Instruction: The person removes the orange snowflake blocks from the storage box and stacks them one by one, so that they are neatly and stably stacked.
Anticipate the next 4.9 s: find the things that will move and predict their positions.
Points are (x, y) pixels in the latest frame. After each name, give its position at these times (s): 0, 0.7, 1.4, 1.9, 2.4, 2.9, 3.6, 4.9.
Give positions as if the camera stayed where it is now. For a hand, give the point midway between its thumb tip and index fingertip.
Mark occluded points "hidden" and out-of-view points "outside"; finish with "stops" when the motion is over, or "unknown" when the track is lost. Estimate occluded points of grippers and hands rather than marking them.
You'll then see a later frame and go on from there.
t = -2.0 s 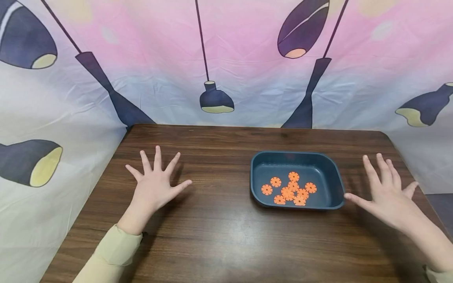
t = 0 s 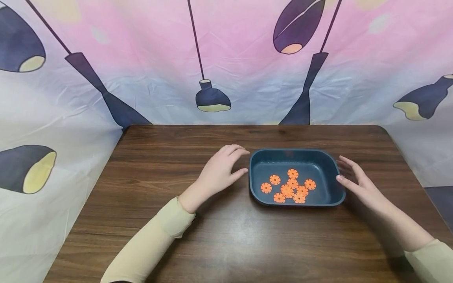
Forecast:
orange snowflake block: (266, 188) (266, 188) (266, 188) (267, 188) (267, 187) (268, 187) (273, 184) (233, 174)
left hand: (243, 162) (261, 176) (264, 184) (265, 187) (264, 188) (264, 187) (268, 184) (228, 170)
right hand: (334, 166) (330, 173) stops

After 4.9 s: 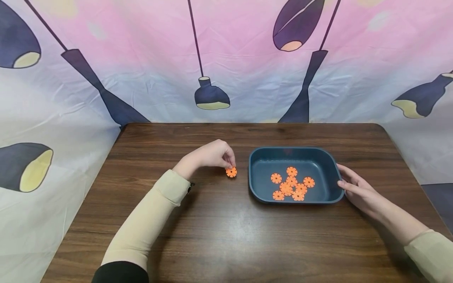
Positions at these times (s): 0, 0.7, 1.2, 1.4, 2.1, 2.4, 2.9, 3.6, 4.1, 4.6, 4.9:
left hand: (227, 168) (223, 174) (223, 174) (224, 173) (249, 160) (260, 162) (270, 170) (274, 179) stops

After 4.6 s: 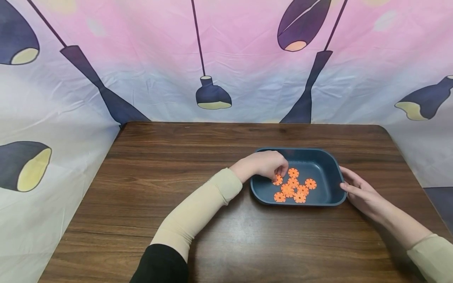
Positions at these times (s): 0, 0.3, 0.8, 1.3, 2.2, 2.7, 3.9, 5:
orange snowflake block: (278, 180) (277, 180) (275, 170) (257, 167) (228, 177) stops
left hand: (274, 179) (274, 178) (271, 168) (252, 165) (220, 172) (222, 174) (223, 174) (264, 169)

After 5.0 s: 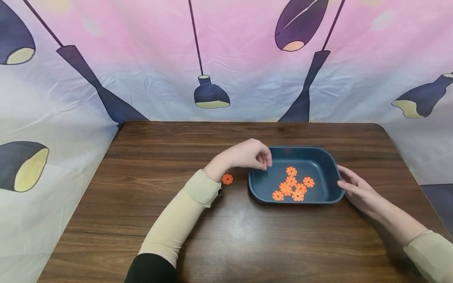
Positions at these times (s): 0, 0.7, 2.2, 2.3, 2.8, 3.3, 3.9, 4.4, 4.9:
orange snowflake block: (285, 187) (285, 187) (284, 188) (284, 187) (282, 179) (267, 169) (238, 168) (227, 176) (227, 178)
left hand: (262, 168) (275, 182) (281, 185) (281, 184) (278, 176) (263, 165) (232, 163) (222, 171) (221, 173)

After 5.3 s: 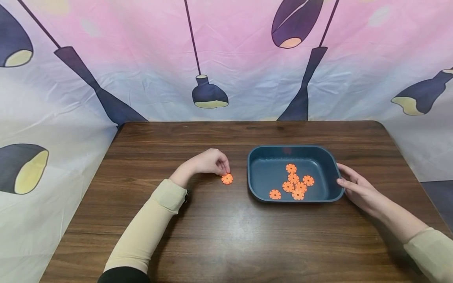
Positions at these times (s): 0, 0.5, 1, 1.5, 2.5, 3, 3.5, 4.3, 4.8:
left hand: (220, 173) (220, 172) (226, 162) (247, 160) (274, 178) (276, 187) (274, 194) stops

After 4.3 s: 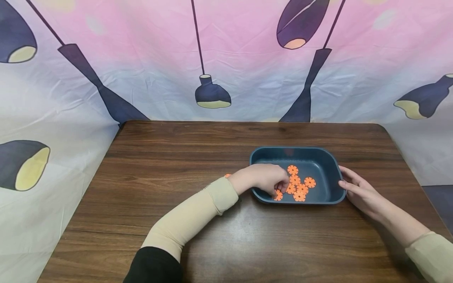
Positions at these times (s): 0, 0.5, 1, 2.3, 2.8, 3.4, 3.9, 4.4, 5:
orange snowflake block: (278, 195) (277, 195) (278, 189) (236, 171) (228, 177) stops
left hand: (274, 196) (274, 195) (276, 188) (231, 168) (222, 172) (221, 173) (222, 174) (227, 169) (254, 166)

